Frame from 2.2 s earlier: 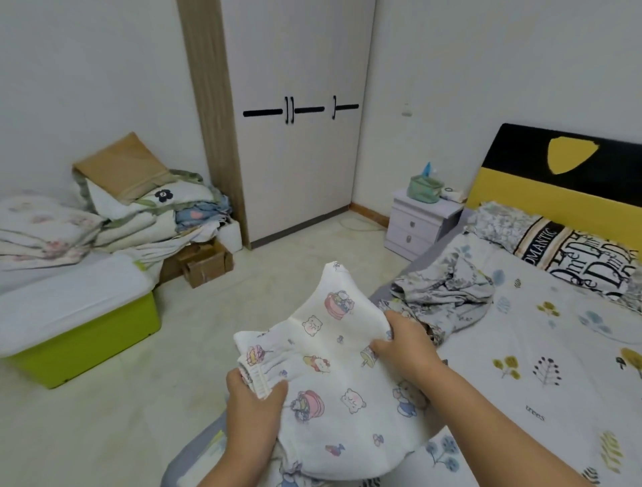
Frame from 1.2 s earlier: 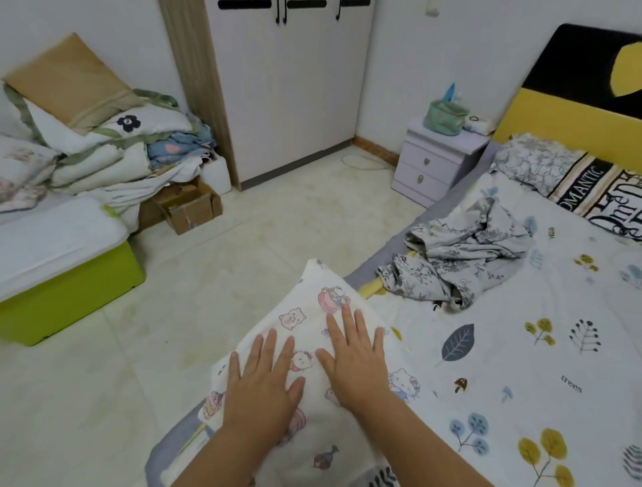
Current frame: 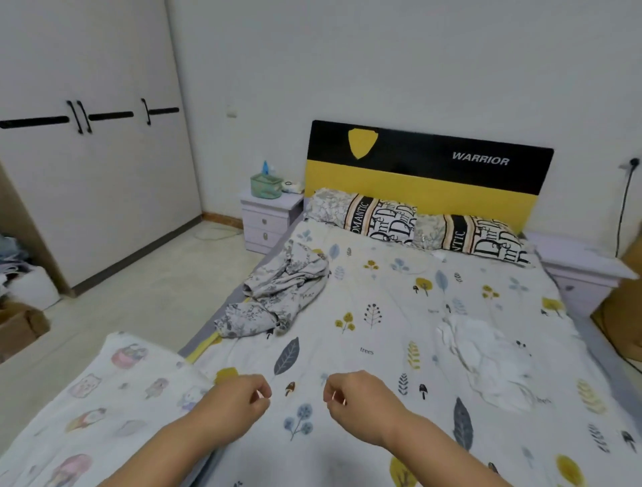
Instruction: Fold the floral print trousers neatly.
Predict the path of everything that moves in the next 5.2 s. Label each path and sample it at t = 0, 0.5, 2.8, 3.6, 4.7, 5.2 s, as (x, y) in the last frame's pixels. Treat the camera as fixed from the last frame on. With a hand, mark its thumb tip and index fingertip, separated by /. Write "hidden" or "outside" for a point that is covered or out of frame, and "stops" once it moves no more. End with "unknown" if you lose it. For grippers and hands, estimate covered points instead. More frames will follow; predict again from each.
gray floral print trousers: (279, 289) (279, 289) (356, 321) (360, 309) hidden (390, 270)
left hand: (270, 391)/(273, 394) (320, 375)/(316, 376) (322, 331)/(325, 347) (356, 207)/(364, 189) unknown
right hand: (332, 392)/(322, 396) (385, 369)/(377, 374) (407, 341)/(407, 330) (465, 418)/(447, 398) unknown

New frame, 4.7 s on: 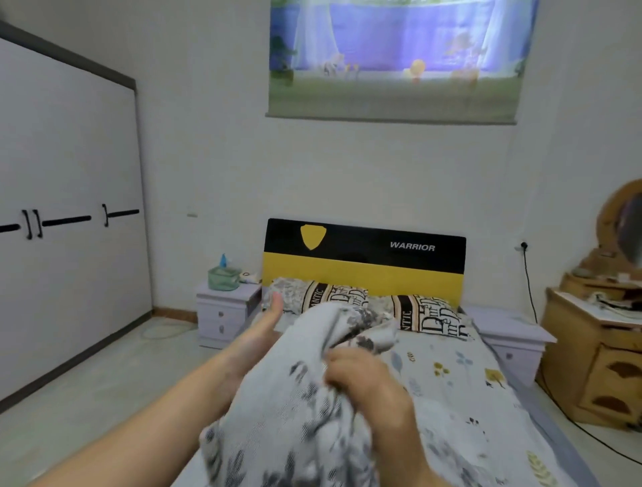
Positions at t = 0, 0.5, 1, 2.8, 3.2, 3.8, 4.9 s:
gray floral print trousers: hidden (350, 364) (313, 393) hidden hidden hidden outside

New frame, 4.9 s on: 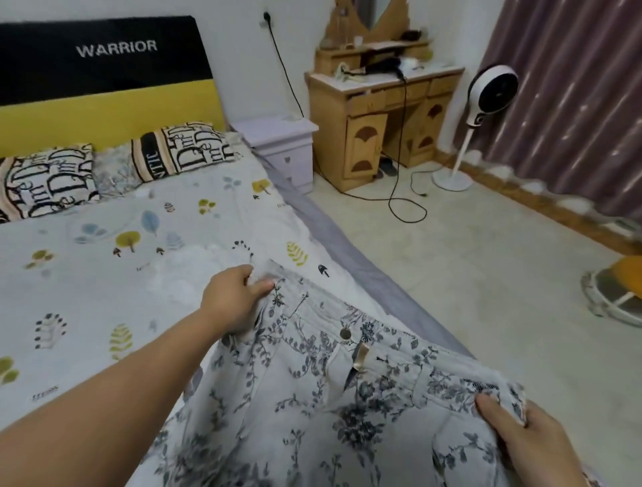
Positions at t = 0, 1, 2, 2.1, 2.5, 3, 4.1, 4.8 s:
gray floral print trousers: (326, 422) (351, 408) (334, 427) (334, 427) (295, 446) (208, 473) outside outside
left hand: (269, 276)/(244, 289) (354, 336)/(362, 328) (354, 367)/(341, 339) (355, 366)/(341, 338) (297, 380)/(301, 377) outside outside outside
right hand: (465, 392)/(475, 403) (402, 358)/(403, 347) (362, 367)/(379, 341) (362, 366)/(379, 341) (355, 393)/(353, 381) outside (130, 388)/(148, 381) (71, 430)/(79, 392)

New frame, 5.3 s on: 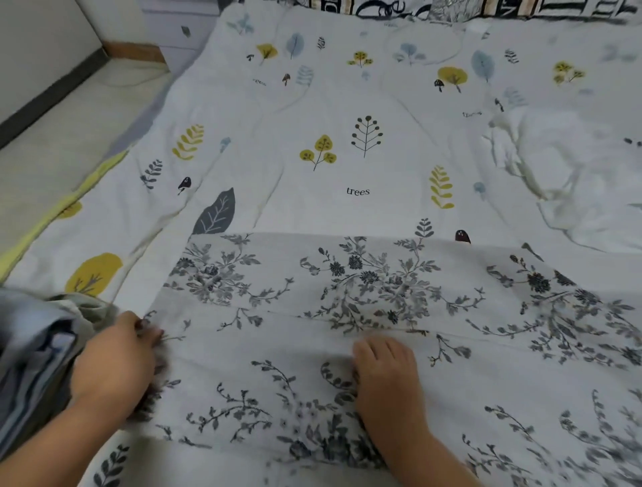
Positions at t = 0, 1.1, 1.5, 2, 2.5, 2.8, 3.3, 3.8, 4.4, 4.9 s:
gray floral print trousers: (446, 387) outside outside outside outside outside outside outside outside outside
left hand: (150, 331)/(142, 342) outside outside outside outside outside outside outside outside (385, 483)/outside
right hand: (366, 374)/(355, 368) outside outside outside outside outside outside outside outside outside

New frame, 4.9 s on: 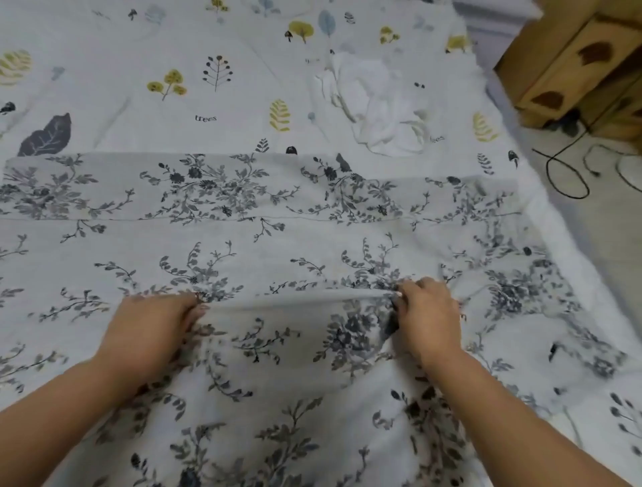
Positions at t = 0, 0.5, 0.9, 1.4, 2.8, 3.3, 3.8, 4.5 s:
gray floral print trousers: (291, 306) (307, 297) (318, 300) (313, 316) (376, 306) (362, 293) (373, 277) (373, 277)
left hand: (200, 304)/(189, 325) (383, 404)/(386, 392) outside/(441, 444) outside (399, 258)/(390, 250) (358, 187)/(356, 189) (405, 185)/(391, 160) (390, 226)/(371, 196)
right hand: (397, 291)/(399, 290) (487, 345)/(513, 314) (576, 358)/(576, 376) outside (551, 261)/(561, 243) (528, 218)/(537, 226) (537, 186)/(565, 172) (459, 217)/(474, 199)

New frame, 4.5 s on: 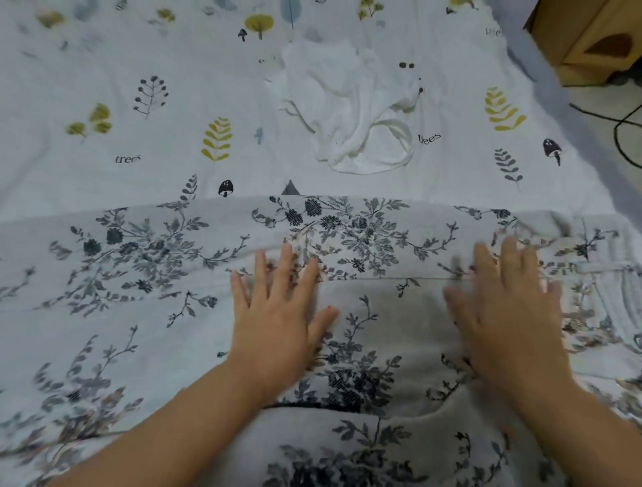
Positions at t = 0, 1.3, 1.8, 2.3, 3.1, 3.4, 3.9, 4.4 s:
gray floral print trousers: (311, 387) (311, 387) (228, 461) (256, 364) (306, 304) (313, 304) (311, 300) (328, 295)
left hand: (334, 303)/(313, 250) outside outside (177, 394)/(175, 398) (207, 219)/(201, 229) (235, 208)/(220, 212) (276, 198)/(271, 191) (286, 184)/(270, 191)
right hand: (449, 277)/(479, 236) outside outside outside (639, 211)/(627, 204) (549, 211)/(584, 209) (562, 206)/(600, 218) (626, 241)/outside

